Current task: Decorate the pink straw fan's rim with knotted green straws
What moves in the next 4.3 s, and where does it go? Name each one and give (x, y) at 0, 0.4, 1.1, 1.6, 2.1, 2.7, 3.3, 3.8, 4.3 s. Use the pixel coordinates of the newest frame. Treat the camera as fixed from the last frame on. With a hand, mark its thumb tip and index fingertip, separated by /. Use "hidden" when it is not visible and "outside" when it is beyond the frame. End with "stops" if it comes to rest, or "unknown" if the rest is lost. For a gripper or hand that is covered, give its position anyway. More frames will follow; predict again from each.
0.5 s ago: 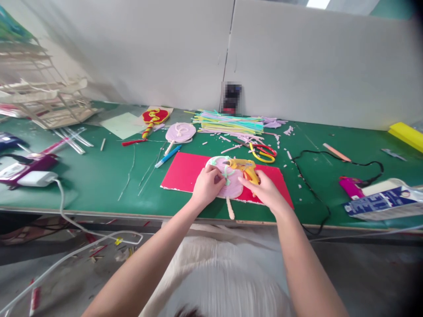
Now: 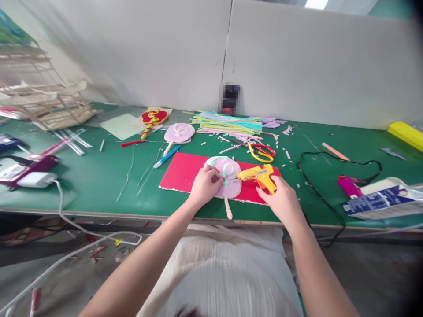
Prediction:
yellow hot glue gun: (260, 175) (260, 175) (229, 189) (229, 194) (228, 194) (228, 194) (283, 160) (279, 163) (277, 163)
left hand: (221, 180)/(221, 181) (220, 180)/(221, 182) (222, 180)/(222, 182) (216, 177)/(219, 172) (202, 170)/(206, 168) (217, 189)/(225, 184) (215, 190)/(223, 185) (218, 194)/(223, 184) (219, 195)/(225, 184)
right hand: (259, 187)/(267, 178) (258, 188)/(266, 179) (238, 194)/(236, 187) (240, 196)/(239, 196) (239, 196)/(239, 196) (240, 196)/(239, 196) (278, 172)/(283, 170) (276, 174)/(280, 171) (274, 174)/(278, 172)

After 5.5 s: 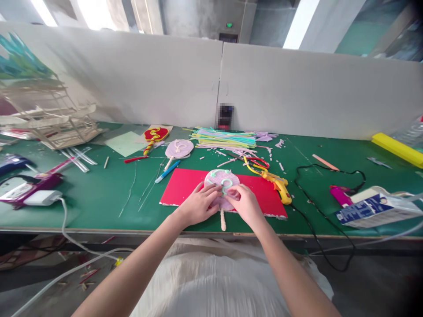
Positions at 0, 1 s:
left hand: (219, 206)/(225, 197) (211, 180)/(211, 181)

